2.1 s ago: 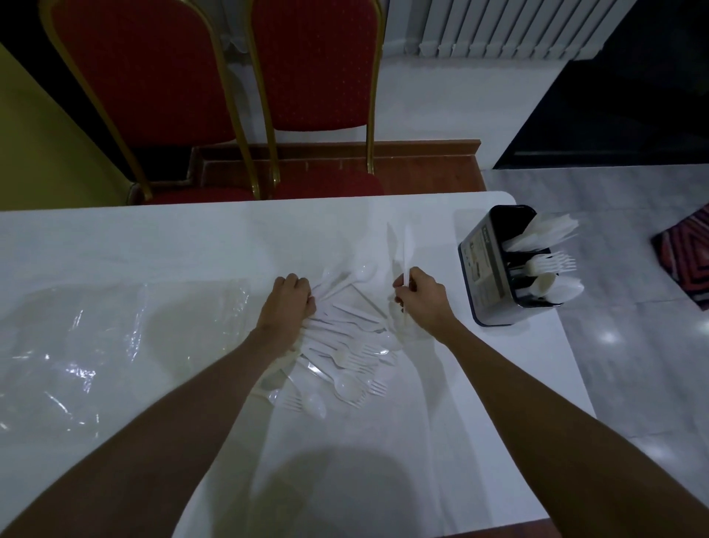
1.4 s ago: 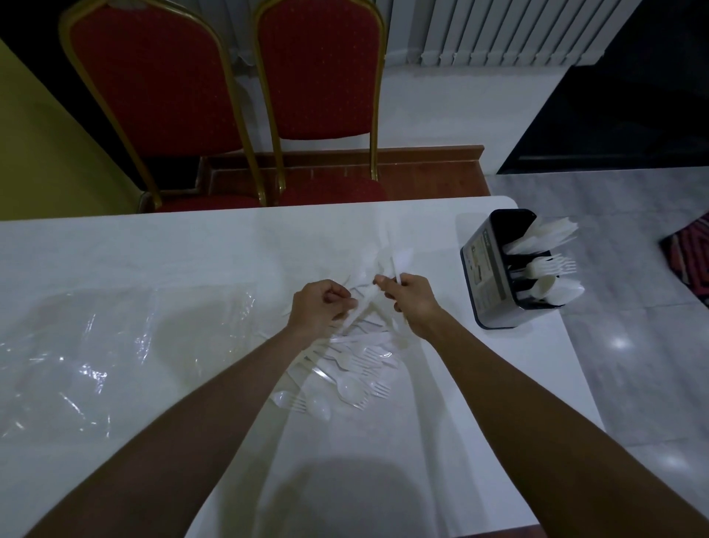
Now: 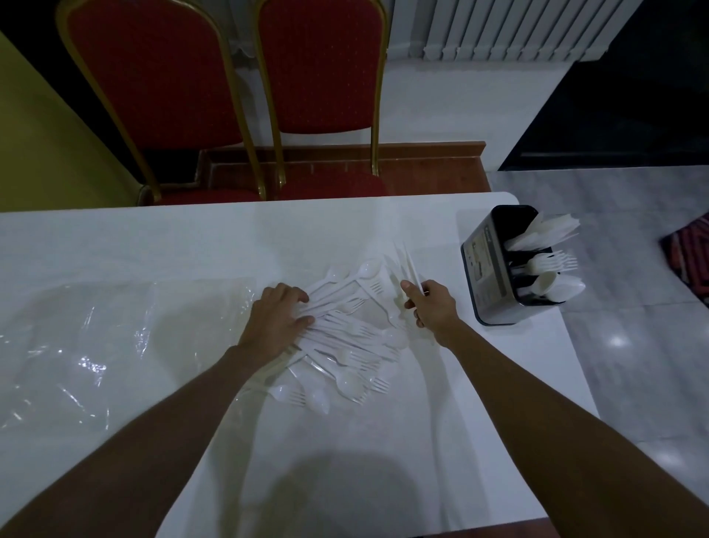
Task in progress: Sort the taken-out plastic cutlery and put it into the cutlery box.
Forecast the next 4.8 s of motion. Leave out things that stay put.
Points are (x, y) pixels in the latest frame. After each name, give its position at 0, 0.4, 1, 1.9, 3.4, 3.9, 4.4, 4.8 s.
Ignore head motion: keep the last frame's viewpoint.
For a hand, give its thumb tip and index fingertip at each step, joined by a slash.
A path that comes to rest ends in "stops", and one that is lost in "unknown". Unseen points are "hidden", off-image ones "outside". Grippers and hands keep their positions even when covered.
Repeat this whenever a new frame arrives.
bunch of white plastic knives: (414, 280) (412, 285) (414, 285) (399, 287) (415, 279) (413, 282) (401, 290) (397, 278)
white plastic knife: hidden hidden hidden hidden hidden (298, 311) (372, 300) (386, 316)
left hand: (311, 319)/(305, 303) (336, 351)/(335, 319) (334, 343)/(331, 334) (310, 313)/(330, 307) (305, 313)/(307, 310) (304, 302)/(316, 300) (376, 315)/(355, 305) (285, 295)/(288, 292)
right hand: (404, 279)/(411, 293) (404, 285)/(409, 299) (407, 287)/(412, 302) (391, 293)/(397, 301) (408, 281)/(412, 290) (396, 289)/(410, 301) (368, 287)/(381, 295) (390, 278)/(384, 292)

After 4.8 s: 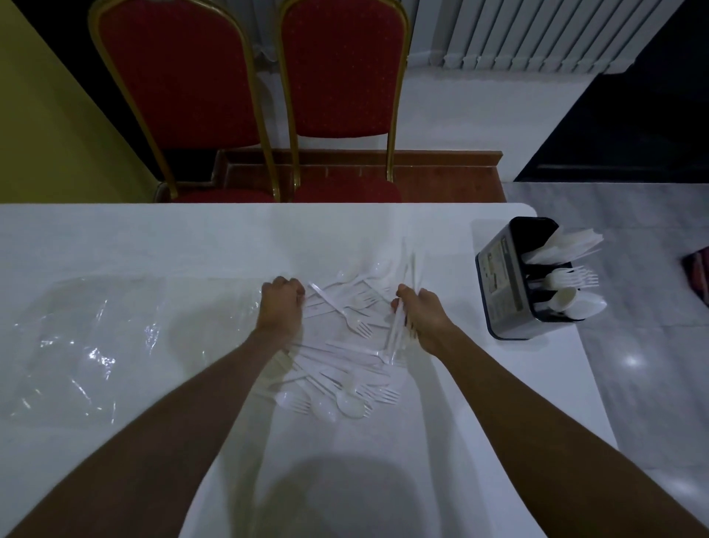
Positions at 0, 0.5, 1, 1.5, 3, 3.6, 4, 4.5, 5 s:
bunch of white plastic knives: (410, 286) (394, 285) (396, 301) (412, 312) (409, 321) (399, 320) (391, 317) (426, 295) (567, 202)
small bunch of white plastic knives: hidden hidden hidden (318, 337) (297, 318) (301, 336) (301, 322) (326, 305) (446, 179)
left hand: (295, 297)/(299, 295) (286, 314)/(283, 310) (322, 383)/(324, 342) (301, 352)/(288, 362) (308, 318)/(290, 322) (305, 336)/(293, 339) (296, 325)/(293, 333) (327, 278)/(349, 291) (452, 205)/(463, 207)
right hand: (402, 286)/(396, 299) (382, 291)/(388, 296) (386, 308)/(389, 310) (403, 319)/(405, 319) (399, 323)/(399, 325) (390, 329)/(391, 331) (386, 324)/(387, 328) (424, 297)/(406, 300) (541, 204)/(519, 211)

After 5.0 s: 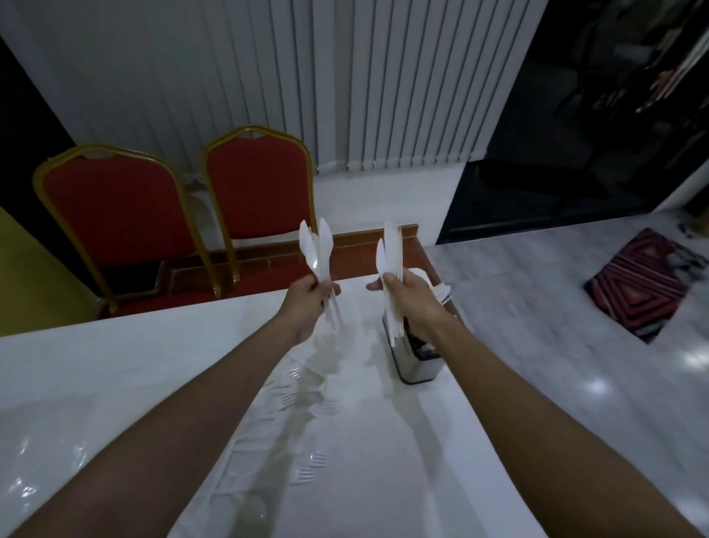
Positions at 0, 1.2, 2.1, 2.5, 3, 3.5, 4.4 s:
bunch of white plastic knives: (391, 272) (414, 261) (431, 277) (429, 292) (421, 298) stops
small bunch of white plastic knives: (321, 266) (391, 271) (410, 293) (414, 302) hidden hidden hidden
left hand: (329, 284)/(337, 284) (402, 280)/(399, 278) (413, 306)/(411, 297) (406, 311)/(408, 303) (367, 321)/(372, 305) (284, 370)/(294, 357) (217, 498)/(226, 487)
right hand: (386, 274)/(375, 281) (407, 269)/(405, 265) (423, 287)/(421, 287) (418, 266)/(412, 288) (423, 261)/(423, 272) (347, 343)/(341, 328) (299, 462)/(284, 450)

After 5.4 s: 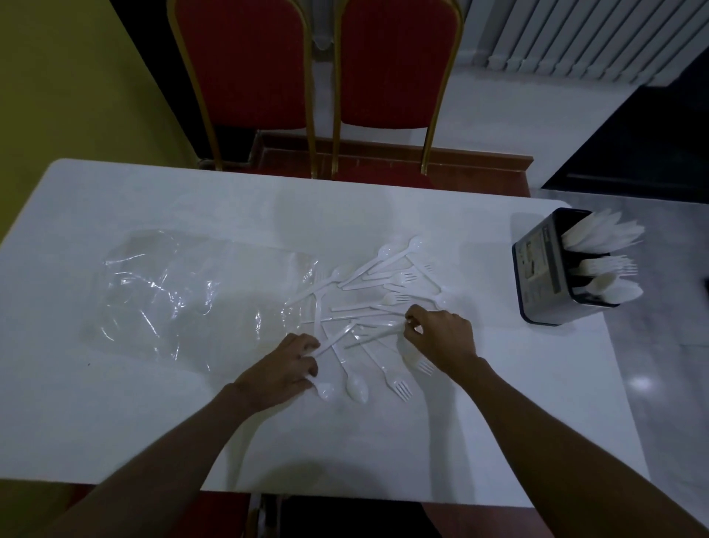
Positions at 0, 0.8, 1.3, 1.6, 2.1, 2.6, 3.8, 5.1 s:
few white plastic knives: (382, 323) (435, 318) (434, 310) (437, 311) (425, 304) (437, 313) (439, 302) (467, 297)
white plastic fork: hidden (370, 312) (361, 318) (358, 330) (319, 292) (314, 306) hidden hidden
white plastic knife: hidden hidden hidden hidden hidden (390, 293) (436, 325) hidden
left hand: (312, 381)/(312, 376) (336, 334)/(331, 325) (335, 333)/(336, 335) (348, 342)/(354, 342) (345, 322)/(324, 331) (386, 308)/(379, 306) (319, 301)/(324, 279) (366, 320)/(364, 295)
right hand: (407, 323)/(413, 321) (431, 312)/(444, 285) (431, 308)/(433, 310) (433, 306)/(428, 312) (425, 316)/(421, 323) (438, 303)/(428, 311) (440, 293)/(436, 297) (466, 291)/(458, 297)

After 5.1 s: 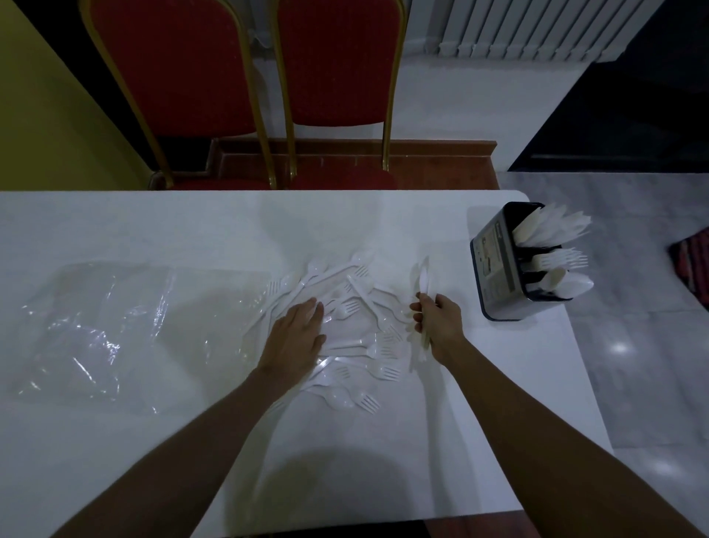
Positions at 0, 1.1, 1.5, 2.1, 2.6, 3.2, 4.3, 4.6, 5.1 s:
few white plastic knives: (424, 302) (425, 309) (424, 308) (418, 304) (427, 308) (429, 294) (571, 179) (563, 177) (541, 202)
white plastic fork: hidden (332, 326) (306, 305) (302, 309) (302, 309) hidden hidden hidden hidden
left hand: (322, 337)/(319, 310) (323, 336)/(318, 334) (306, 331)/(296, 328) (297, 334)/(298, 328) (301, 380)/(299, 373) (315, 318)/(322, 308) (489, 214)/(499, 208) (493, 219)/(502, 213) (490, 224)/(500, 217)
right hand: (422, 296)/(416, 302) (425, 307)/(418, 311) (422, 305)/(416, 310) (418, 300)/(414, 307) (427, 313)/(418, 316) (419, 304)/(423, 315) (572, 192)/(565, 190) (559, 194)/(561, 195) (544, 219)/(544, 212)

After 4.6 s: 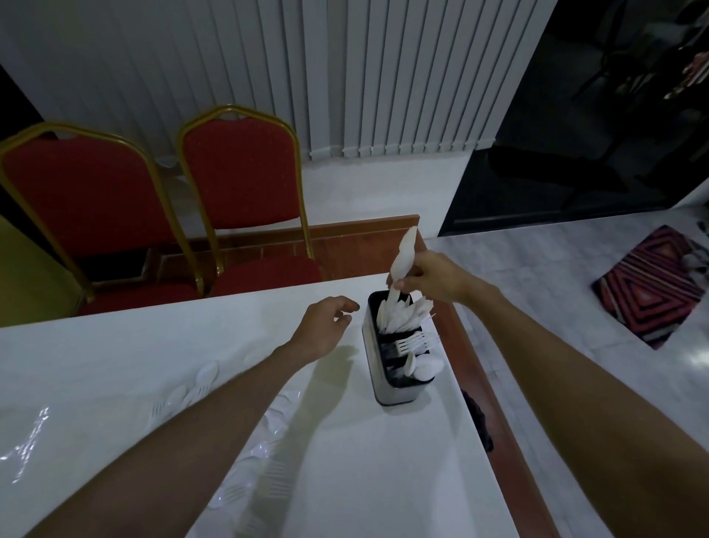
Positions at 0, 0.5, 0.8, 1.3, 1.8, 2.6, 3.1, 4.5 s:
few white plastic knives: (401, 268) (395, 289) (394, 296) (392, 309) (386, 312) stops
left hand: (346, 314)/(357, 306) (346, 318)/(357, 309) (353, 320)/(362, 307) (364, 330)/(375, 311) (345, 338)/(354, 313) (202, 468)/(209, 464) (186, 487)/(194, 477) (190, 442)/(187, 435)
right hand: (396, 285)/(397, 286) (392, 306)/(396, 299) (392, 301)/(394, 306) (386, 299)/(404, 322) (393, 286)/(388, 282) (278, 421)/(273, 414) (263, 421)/(261, 410) (252, 423)/(264, 440)

